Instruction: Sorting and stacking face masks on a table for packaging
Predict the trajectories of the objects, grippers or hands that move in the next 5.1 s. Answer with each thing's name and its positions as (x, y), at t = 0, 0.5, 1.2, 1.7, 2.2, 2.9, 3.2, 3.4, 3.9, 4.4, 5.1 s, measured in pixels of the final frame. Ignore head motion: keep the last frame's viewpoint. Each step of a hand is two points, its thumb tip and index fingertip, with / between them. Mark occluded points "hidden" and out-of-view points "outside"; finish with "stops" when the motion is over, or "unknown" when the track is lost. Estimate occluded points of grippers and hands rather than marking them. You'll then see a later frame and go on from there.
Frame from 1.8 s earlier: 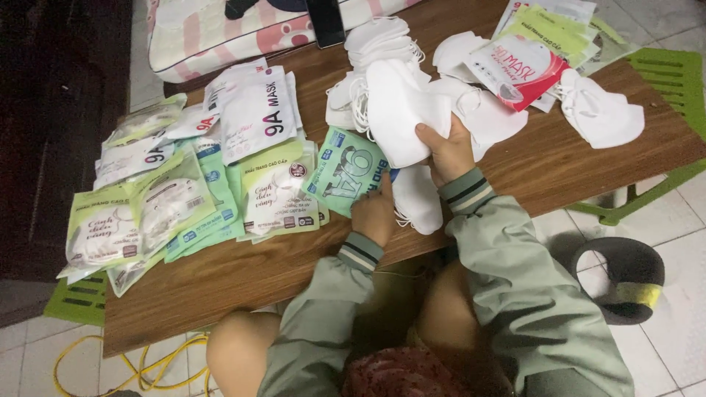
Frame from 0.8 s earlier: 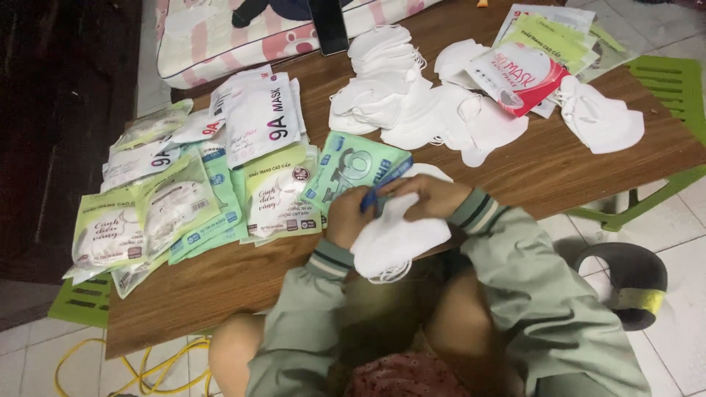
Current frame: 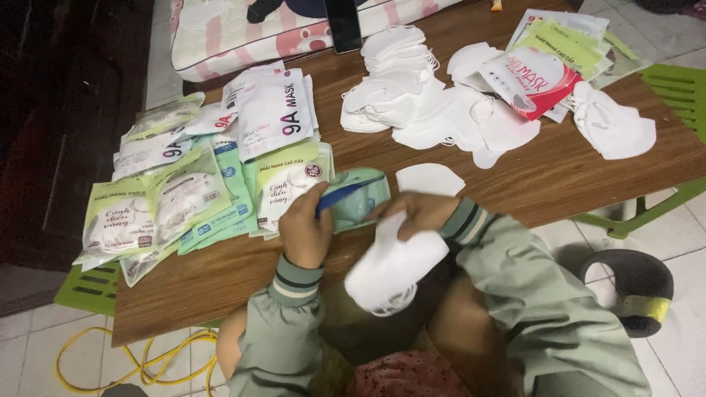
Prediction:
green Bao An 9A mask pouch: (355, 198) (324, 178) (337, 175) (366, 245) (315, 226) (275, 188) (258, 179) (263, 167) stops
bundle of white masks: (392, 265) (382, 204) hidden hidden hidden hidden hidden hidden hidden hidden hidden
left hand: (319, 204)/(324, 183) (336, 204)/(331, 182) (377, 215)/(380, 188) (362, 216)/(338, 199) (301, 186)/(301, 192) (259, 177)/(251, 166) (283, 182)/(281, 173) (300, 184)/(300, 177) (355, 191)/(358, 186) (352, 214)/(346, 194) (315, 211)/(309, 167)
right hand: (398, 236)/(375, 229) (394, 193)/(387, 176) (374, 188)/(373, 176) (378, 209)/(372, 208) (373, 153)/(370, 149) (306, 181)/(314, 179) (349, 156)/(354, 146) (417, 165)/(421, 147) (418, 193)/(430, 157) (432, 173)/(428, 160) (404, 180)/(409, 162)

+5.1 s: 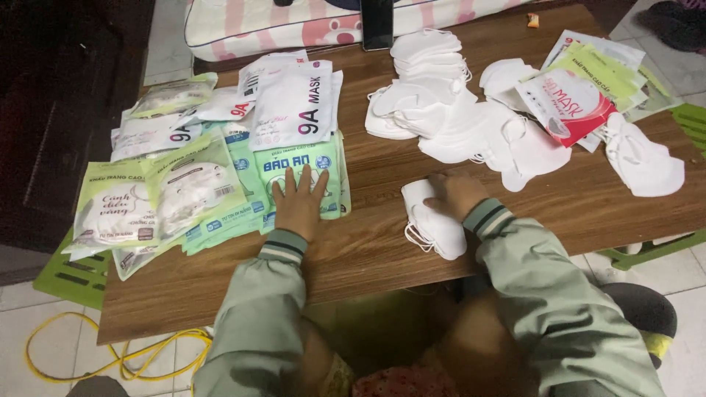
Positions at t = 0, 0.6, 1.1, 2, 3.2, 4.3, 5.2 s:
small stack of white masks: (432, 218) (432, 218) (431, 223) (368, 220) (374, 236) (373, 232) (365, 238)
white folded mask: hidden hidden hidden hidden hidden (426, 226) (402, 238)
left hand: (326, 221)/(324, 173) (336, 222)/(337, 169) (372, 212)/(364, 196) (343, 198)/(353, 197) (361, 203)/(370, 205) (352, 202)/(361, 203) (355, 201)/(363, 203)
right hand: (426, 199)/(430, 179) (424, 203)/(433, 173) (429, 187)/(430, 181) (421, 213)/(429, 184) (395, 201)/(397, 197) (425, 211)/(432, 186) (403, 201)/(402, 198)

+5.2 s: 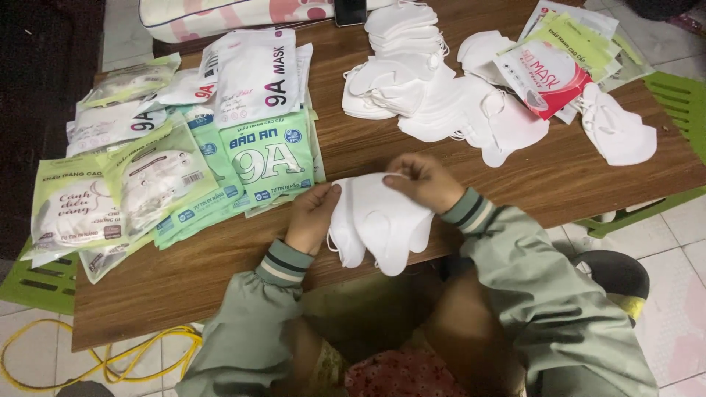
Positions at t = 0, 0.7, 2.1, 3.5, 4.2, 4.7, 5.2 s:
small stack of white masks: (347, 221) (357, 216) (356, 217) (358, 218) (354, 218) (367, 225) (355, 213)
white folded mask: (386, 218) (362, 215) hidden hidden hidden hidden hidden
white folded mask: hidden hidden (413, 206) (412, 187) (413, 173) (373, 223) hidden
left hand: (337, 184)/(345, 185) (334, 185)/(344, 180) (337, 196)/(350, 187) (346, 190)/(350, 193) (345, 190)/(347, 194) (360, 195)/(360, 199) (340, 189)/(342, 187)
right hand: (385, 180)/(384, 178) (360, 191)/(359, 178) (409, 189)/(415, 170) (416, 176)/(425, 152) (420, 164)/(418, 144) (367, 207)/(366, 193) (440, 144)/(433, 124)

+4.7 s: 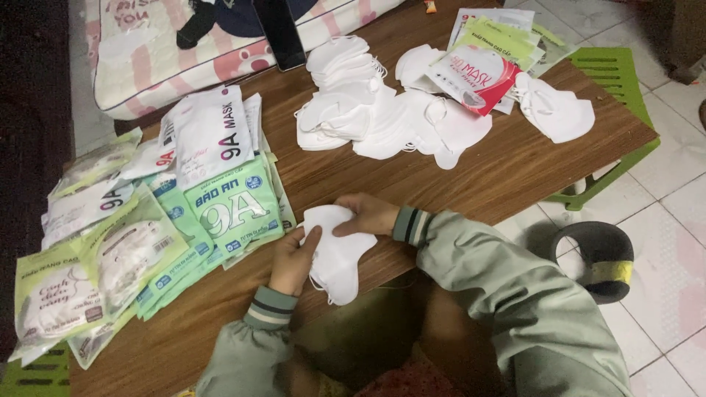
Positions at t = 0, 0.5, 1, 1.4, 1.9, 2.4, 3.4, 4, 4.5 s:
small stack of white masks: (335, 251) (319, 243) (325, 242) (326, 242) (324, 241) (322, 240) (253, 218) (251, 222) (273, 226)
loose pile of white masks: (335, 118) (335, 118) (335, 118) (335, 118) (336, 132) (349, 167) (332, 164) (328, 160) (365, 163)
left hand: (321, 225)/(324, 228) (300, 223)/(303, 221) (306, 224)/(310, 224) (306, 225)/(310, 224) (307, 222)/(311, 223) (307, 220)/(310, 220) (221, 221)/(223, 217) (219, 219)/(223, 215) (244, 217)/(249, 213)
right hand: (329, 235)/(329, 221) (394, 158)/(382, 141) (388, 132)/(377, 115) (385, 131)/(371, 112) (394, 141)/(376, 131) (445, 155)/(427, 141) (349, 167)/(356, 138) (335, 165)/(344, 132) (386, 139)/(381, 129)

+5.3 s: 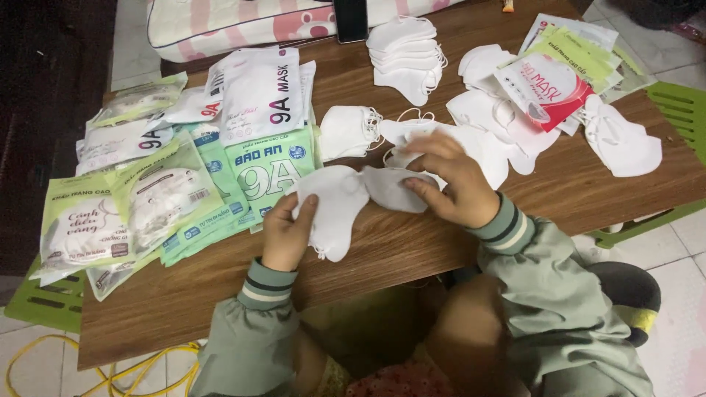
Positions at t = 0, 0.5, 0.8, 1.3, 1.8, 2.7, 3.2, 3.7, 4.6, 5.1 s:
small stack of white masks: (331, 207) (350, 236) (355, 238) (329, 211) (324, 207) (332, 209) (333, 210) (335, 213) (347, 227) (358, 228)
loose pile of white masks: (417, 149) (417, 149) (417, 149) (420, 162) (407, 154) (360, 151) stops
white folded mask: (397, 187) (374, 241) (370, 241) hidden hidden hidden hidden hidden hidden hidden
white folded mask: hidden hidden hidden hidden hidden (425, 149) (424, 147) (420, 144) (373, 226) (362, 226)
left hand: (311, 196)/(314, 192) (342, 207)/(347, 206) (352, 212)/(359, 212) (308, 193)/(311, 188) (305, 192)/(306, 187) (314, 191)/(316, 187) (315, 191)/(318, 187) (318, 192)/(321, 190) (336, 200)/(342, 199) (342, 206)/(345, 206)
right hand: (405, 181)/(407, 173) (369, 213)/(360, 213) (366, 210)/(362, 209) (424, 165)/(455, 137) (401, 161)/(423, 127) (440, 154)/(461, 125) (438, 153)/(460, 119) (431, 151)/(451, 127) (381, 203)/(378, 194) (384, 192)/(375, 182)

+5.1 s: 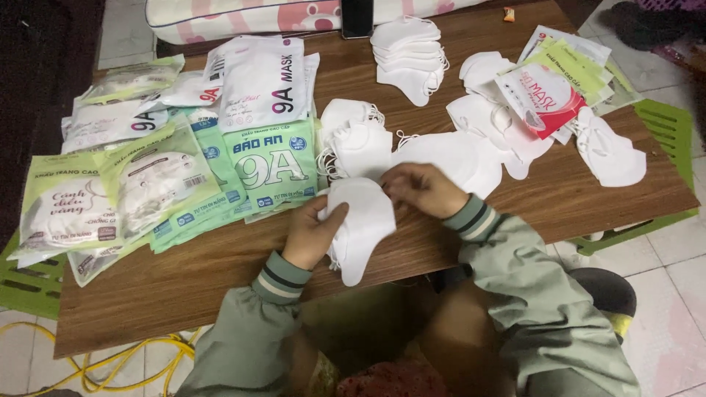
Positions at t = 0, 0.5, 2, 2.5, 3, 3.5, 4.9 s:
small stack of white masks: (359, 225) (341, 215) (345, 215) (356, 230) (352, 221) stops
white folded mask: (436, 154) (431, 159) (418, 205) (366, 230) hidden hidden hidden
left hand: (344, 202)/(347, 203) (325, 191)/(328, 188) (329, 191)/(331, 190) (353, 199)/(353, 200) (337, 195)/(340, 194) stops
right hand: (386, 191)/(378, 180) (442, 185)/(438, 158) (429, 166)/(426, 156) (364, 198)/(357, 196) (453, 162)/(473, 141) (452, 161)/(467, 141) (449, 151)/(463, 132)

